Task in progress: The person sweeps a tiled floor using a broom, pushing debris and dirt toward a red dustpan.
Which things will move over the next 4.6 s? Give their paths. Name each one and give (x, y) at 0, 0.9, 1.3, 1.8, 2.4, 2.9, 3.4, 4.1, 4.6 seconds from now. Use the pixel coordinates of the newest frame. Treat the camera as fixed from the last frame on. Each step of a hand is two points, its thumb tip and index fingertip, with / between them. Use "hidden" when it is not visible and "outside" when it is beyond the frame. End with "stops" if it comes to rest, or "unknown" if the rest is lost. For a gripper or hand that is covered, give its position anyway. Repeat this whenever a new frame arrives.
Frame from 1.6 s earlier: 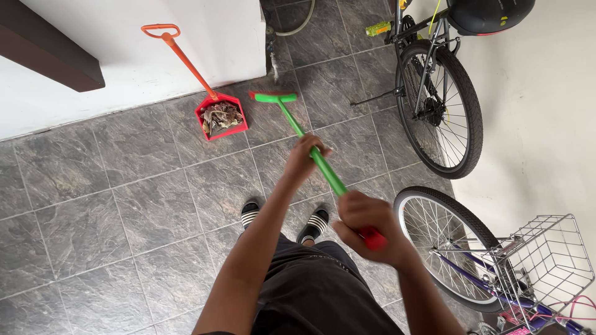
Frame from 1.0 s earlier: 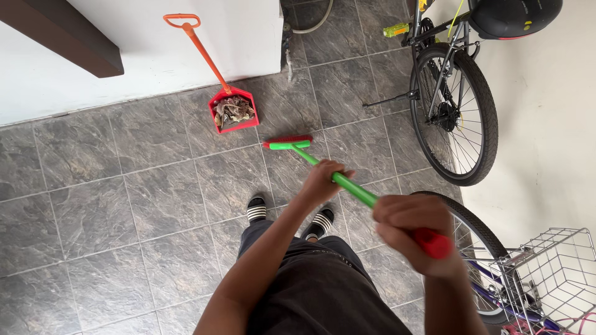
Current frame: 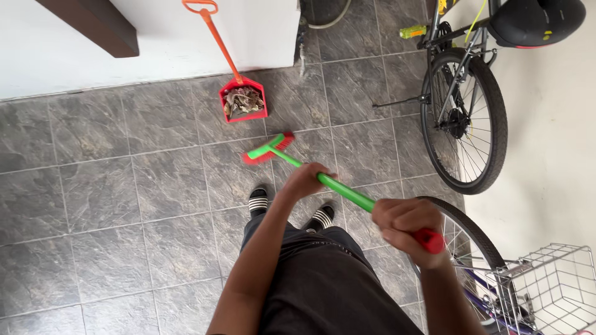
green broom with red bristles: (326, 181) (282, 176) (271, 172) (265, 175) (260, 184) (226, 182) (151, 297) outside outside
left hand: (336, 176)/(325, 182) (302, 171)/(294, 179) (298, 163)/(283, 174) (289, 164)/(280, 173) (283, 167)/(273, 174) (231, 178)/(227, 176) (158, 298)/(159, 292) outside outside
right hand: (386, 236)/(411, 242) (311, 215)/(318, 226) (306, 243)/(330, 256) (296, 234)/(319, 242) (300, 238)/(313, 243) (275, 254)/(277, 231) outside outside outside

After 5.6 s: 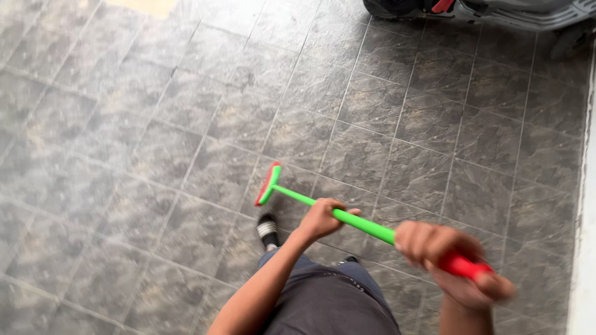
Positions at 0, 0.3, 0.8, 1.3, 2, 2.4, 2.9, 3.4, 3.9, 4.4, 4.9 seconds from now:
green broom with red bristles: (341, 215) (274, 195) (312, 194) (278, 163) (338, 154) (281, 127) (217, 109) (310, 106) (281, 110) (249, 105) (331, 133)
left hand: (357, 213)/(345, 215) (290, 193)/(279, 196) (335, 198)/(314, 202) (286, 169)/(275, 172) (353, 176)/(340, 177) (292, 144)/(292, 145) (233, 125)/(227, 129) (333, 139)/(322, 144) (289, 136)/(291, 131) (260, 128)/(261, 127) (346, 167)/(341, 168)
right hand: (480, 269)/(439, 273) (342, 203)/(334, 222) (347, 245)/(350, 243) (355, 174)/(347, 191) (391, 180)/(404, 198) (391, 132)/(373, 151) (255, 110)/(254, 126) (300, 108)/(302, 121) (370, 105)/(359, 123) (284, 111)/(275, 125) (301, 133)/(311, 154)

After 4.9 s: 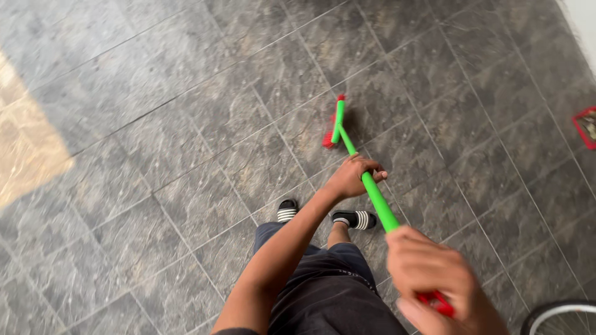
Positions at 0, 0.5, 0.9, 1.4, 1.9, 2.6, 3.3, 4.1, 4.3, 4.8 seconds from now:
green broom with red bristles: (369, 182) (347, 202) (341, 212) (423, 221) (405, 213) (367, 165) (449, 176) (311, 104) (361, 113) (433, 131)
left hand: (388, 178)/(380, 177) (340, 205)/(337, 198) (340, 212)/(342, 205) (423, 225)/(423, 221) (387, 220)/(386, 218) (351, 178)/(356, 175) (433, 193)/(430, 193) (301, 117)/(305, 117) (344, 129)/(350, 132) (419, 155)/(420, 154)
right hand: (410, 296)/(431, 299) (497, 237)/(464, 249) (439, 242)/(432, 265) (430, 299)/(436, 319) outside (466, 211)/(456, 237) (498, 258)/(520, 285) (375, 123)/(376, 143) (447, 146)/(440, 169) (404, 157)/(414, 176)

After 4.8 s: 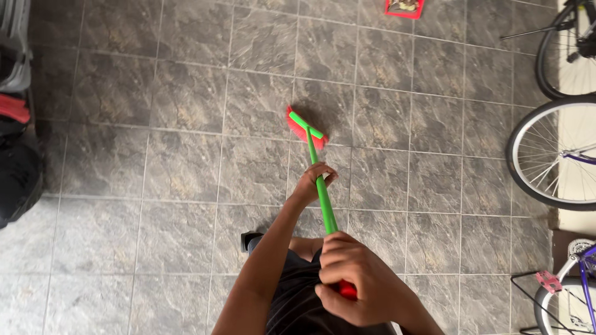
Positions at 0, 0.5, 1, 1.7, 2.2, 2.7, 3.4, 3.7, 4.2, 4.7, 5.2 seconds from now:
green broom with red bristles: (321, 184) (294, 214) (256, 205) (384, 187) (376, 222) (380, 185) outside (411, 321) outside outside (452, 286)
left hand: (337, 177)/(336, 176) (299, 220)/(294, 214) (257, 203)/(258, 200) (386, 192)/(371, 191) (374, 218)/(360, 224) (372, 185)/(372, 172) outside (387, 301)/(373, 290) outside outside (419, 271)/(414, 263)
right hand: (326, 295)/(349, 296) (430, 186)/(422, 208) (324, 199)/(328, 217) (517, 297)/(501, 313) (507, 284)/(484, 306) (389, 278)/(404, 293) outside outside outside outside outside

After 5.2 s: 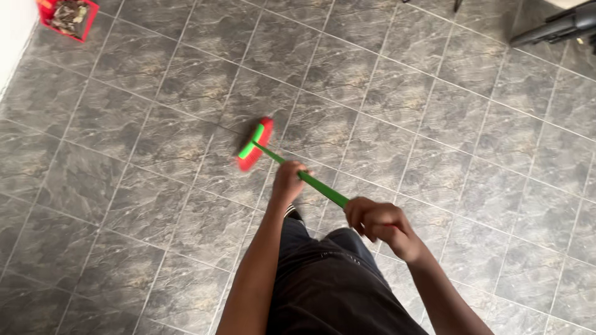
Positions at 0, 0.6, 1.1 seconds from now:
green broom with red bristles: (306, 178) (239, 102) (350, 146)
left hand: (313, 175)/(305, 175) (271, 130)/(252, 106) (358, 151)/(360, 153)
right hand: (378, 233)/(383, 241) (303, 117)/(302, 137) (421, 121)/(441, 140)

